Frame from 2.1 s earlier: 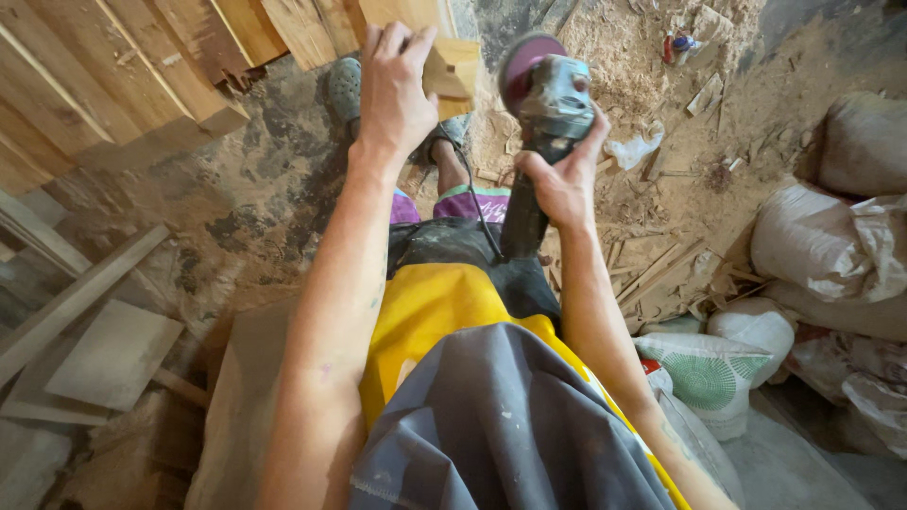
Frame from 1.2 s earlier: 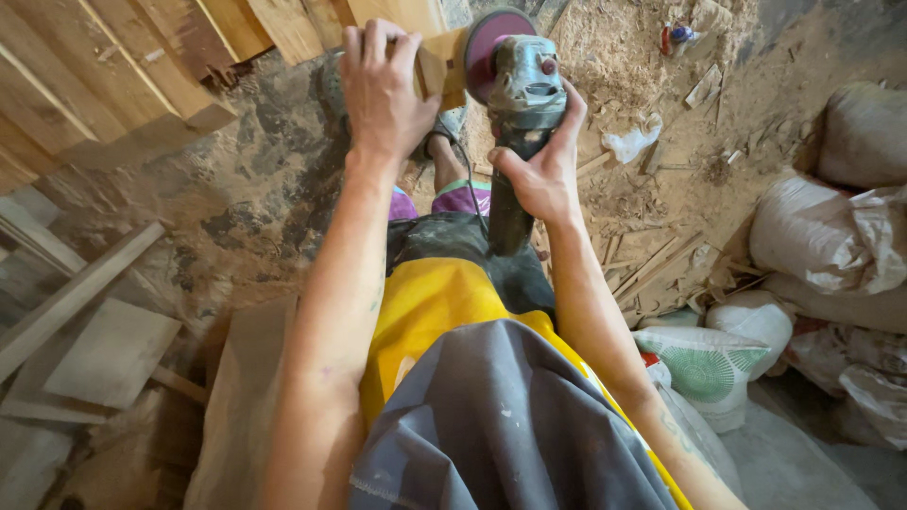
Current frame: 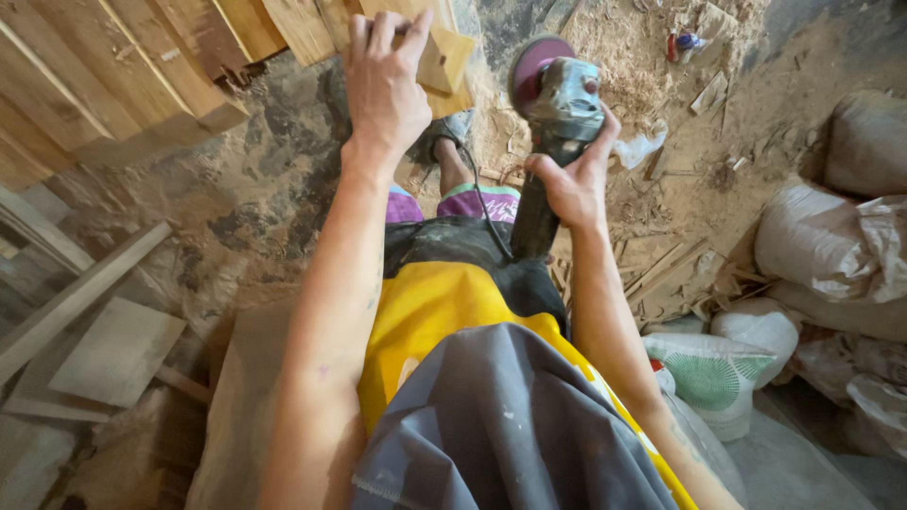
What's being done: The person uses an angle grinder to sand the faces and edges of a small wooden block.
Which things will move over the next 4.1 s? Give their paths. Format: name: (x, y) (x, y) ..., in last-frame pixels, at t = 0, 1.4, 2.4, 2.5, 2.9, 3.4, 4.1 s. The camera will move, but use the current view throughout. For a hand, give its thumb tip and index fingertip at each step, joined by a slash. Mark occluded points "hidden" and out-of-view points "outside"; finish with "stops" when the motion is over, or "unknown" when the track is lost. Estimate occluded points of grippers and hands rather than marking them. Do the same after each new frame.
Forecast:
angle grinder: (556, 137) (531, 126) (525, 111) (532, 115) (526, 117) (518, 121) (544, 125)
left hand: (402, 79)/(422, 15) (434, 89)/(422, 38) (423, 81)/(423, 40) (426, 85)/(423, 41) (428, 83)/(416, 27) (428, 80)/(421, 29) (442, 91)/(409, 40)
right hand: (533, 157)/(596, 95) (510, 153)/(569, 83) (503, 137)/(563, 68) (514, 138)/(569, 77) (507, 147)/(572, 76) (495, 145)/(558, 77) (526, 146)/(590, 85)

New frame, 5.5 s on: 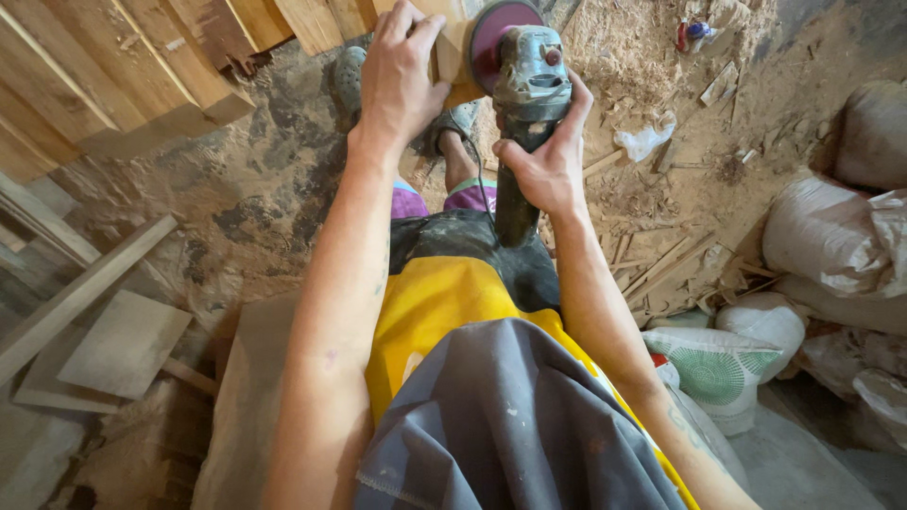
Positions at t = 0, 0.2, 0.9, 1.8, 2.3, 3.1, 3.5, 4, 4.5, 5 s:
angle grinder: (527, 113) (540, 116) (564, 115) (527, 114) (548, 120) (581, 154) (546, 151) (549, 135) (531, 137) (530, 140)
small pyramid-topped wooden block: (455, 54) (460, 52) (455, 56) (452, 58) (456, 56) (450, 62) (430, 46) (441, 59) (440, 72) (436, 69)
left hand: (440, 78)/(440, 20) (444, 85)/(439, 22) (461, 95)/(421, 53) (438, 84)/(432, 22) (455, 92)/(427, 34) (442, 94)/(429, 32) (428, 82)/(405, 19) (435, 95)/(420, 40) (428, 97)/(421, 47) (425, 103)/(418, 48)
right hand: (503, 142)/(567, 67) (516, 141)/(581, 73) (541, 136)/(610, 75) (503, 143)/(567, 70) (528, 146)/(595, 79) (590, 165)/(569, 131) (545, 159)/(541, 122) (556, 147)/(537, 114) (539, 142)/(522, 113) (530, 133)/(520, 103)

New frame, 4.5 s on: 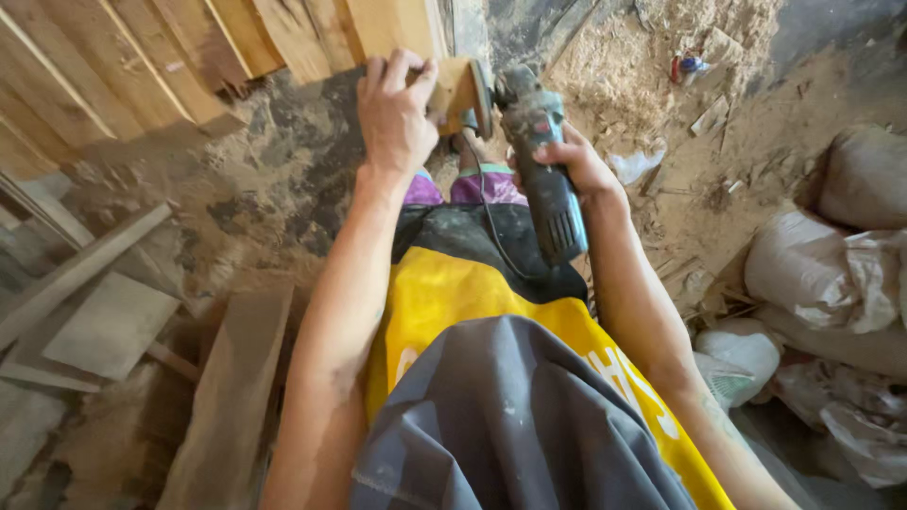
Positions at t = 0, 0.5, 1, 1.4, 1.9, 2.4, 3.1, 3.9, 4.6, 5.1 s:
angle grinder: (536, 153) (535, 155) (540, 174) (558, 167) (541, 165) (538, 158) (531, 138) (546, 163) (535, 164) (537, 163)
small pyramid-topped wooden block: (452, 88) (448, 85) (447, 84) (431, 111) (445, 90) (451, 94) (445, 91) (438, 103) (455, 99) (456, 100)
left hand: (439, 111)/(435, 63) (436, 116)/(432, 64) (441, 117)/(428, 66) (435, 140)/(408, 91) (443, 121)/(434, 74) (445, 122)/(439, 76) (440, 115)/(432, 76) (437, 140)/(414, 82) (439, 129)/(441, 82) (440, 128)/(443, 83)
right hand: (543, 158)/(528, 129) (535, 149)/(526, 120) (538, 171)/(528, 145) (560, 167)/(553, 139) (543, 163)/(536, 133) (536, 151)/(524, 124) (529, 134)/(523, 105) (545, 158)/(538, 131) (536, 155)/(526, 131) (535, 156)/(523, 133)

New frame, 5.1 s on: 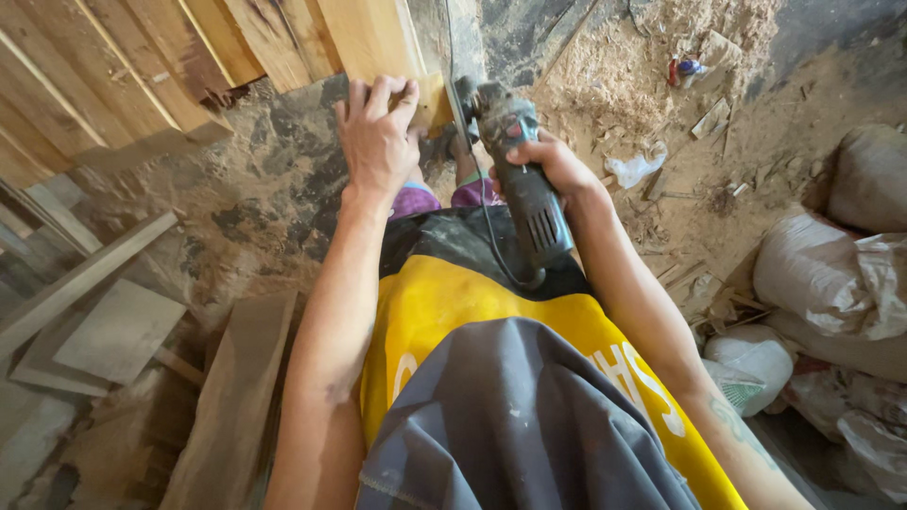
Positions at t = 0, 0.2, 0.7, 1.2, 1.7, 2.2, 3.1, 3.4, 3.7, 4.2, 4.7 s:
angle grinder: (517, 162) (517, 156) (529, 180) (541, 160) (519, 165) (519, 149) (541, 185) (549, 171) (541, 166) (521, 170) (519, 158)
small pyramid-topped wooden block: (432, 102) (432, 102) (430, 101) (422, 118) (427, 105) (431, 105) (424, 106) (419, 116) (419, 109) (428, 105) (435, 104)
left hand: (419, 131)/(418, 86) (418, 132)/(417, 86) (423, 135)/(412, 89) (422, 151)/(409, 95) (426, 139)/(409, 87) (426, 136)/(414, 90) (441, 140)/(397, 103) (431, 136)/(390, 79) (412, 137)/(397, 86) (429, 140)/(414, 88) (425, 136)/(419, 89)
right hand: (515, 155)/(504, 133) (514, 154)/(502, 131) (521, 173)/(510, 149) (538, 153)/(532, 125) (517, 158)/(509, 132) (511, 140)/(503, 112) (533, 176)/(527, 151) (542, 164)/(540, 135) (537, 159)/(536, 128) (518, 162)/(513, 136) (516, 148)/(509, 125)

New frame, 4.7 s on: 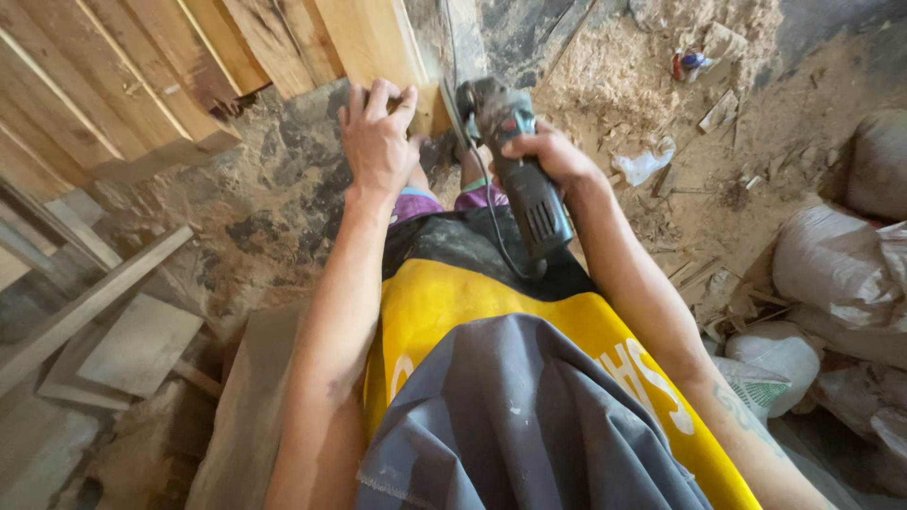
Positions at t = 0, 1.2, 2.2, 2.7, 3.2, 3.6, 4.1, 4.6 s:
angle grinder: (516, 159) (580, 117) (571, 220) (620, 239) (614, 220) (643, 238) (620, 142) (475, 95)
small pyramid-topped wooden block: (431, 109) outside hidden hidden hidden hidden hidden hidden
small pyramid-topped wooden block: hidden hidden hidden outside outside outside (345, 0) (376, 14)
left hand: (423, 141)/(415, 95) outside outside outside outside outside (345, 43)/outside (376, 49)/outside
right hand: (512, 149)/(505, 128) (593, 102)/(567, 83) (590, 247)/(568, 190) (673, 306)/(613, 193) (701, 303)/(638, 184) (733, 291)/(638, 180) (580, 187)/(591, 138) (460, 120)/(538, 18)

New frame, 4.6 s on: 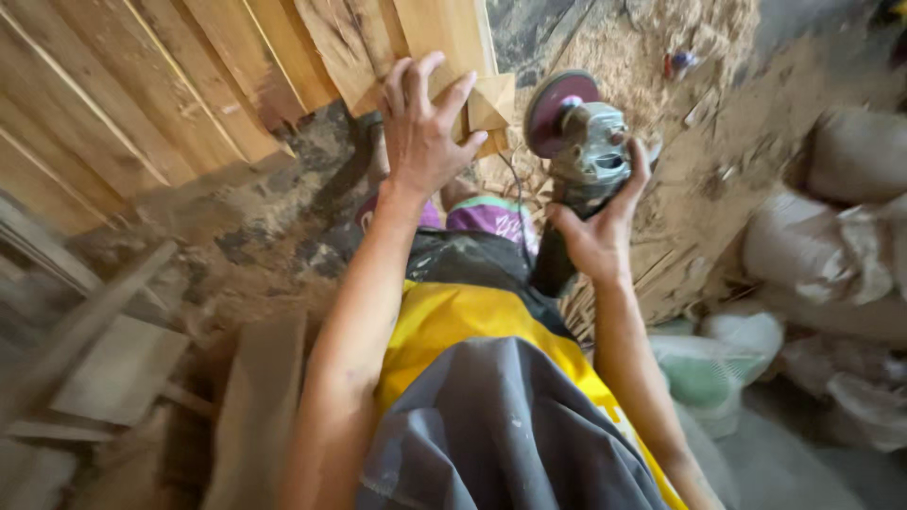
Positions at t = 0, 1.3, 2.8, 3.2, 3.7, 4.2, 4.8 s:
angle grinder: (578, 181) (560, 153) (566, 152) (571, 166) (596, 168) (575, 161) (552, 146)
small pyramid-topped wooden block: (490, 102) (493, 96) (494, 90) (494, 90) (469, 81) (481, 95) (482, 92)
left hand: (483, 127)/(473, 67) (483, 130)/(468, 71) (483, 125)/(472, 68) (485, 125)/(473, 67) (483, 117)/(427, 83) (463, 119)/(452, 70) (467, 118)/(467, 71)
right hand: (561, 199)/(642, 130) (544, 178)/(612, 109) (543, 176)/(616, 109) (551, 182)/(617, 123) (578, 185)/(646, 136) (555, 184)/(626, 119) (529, 173)/(602, 102)

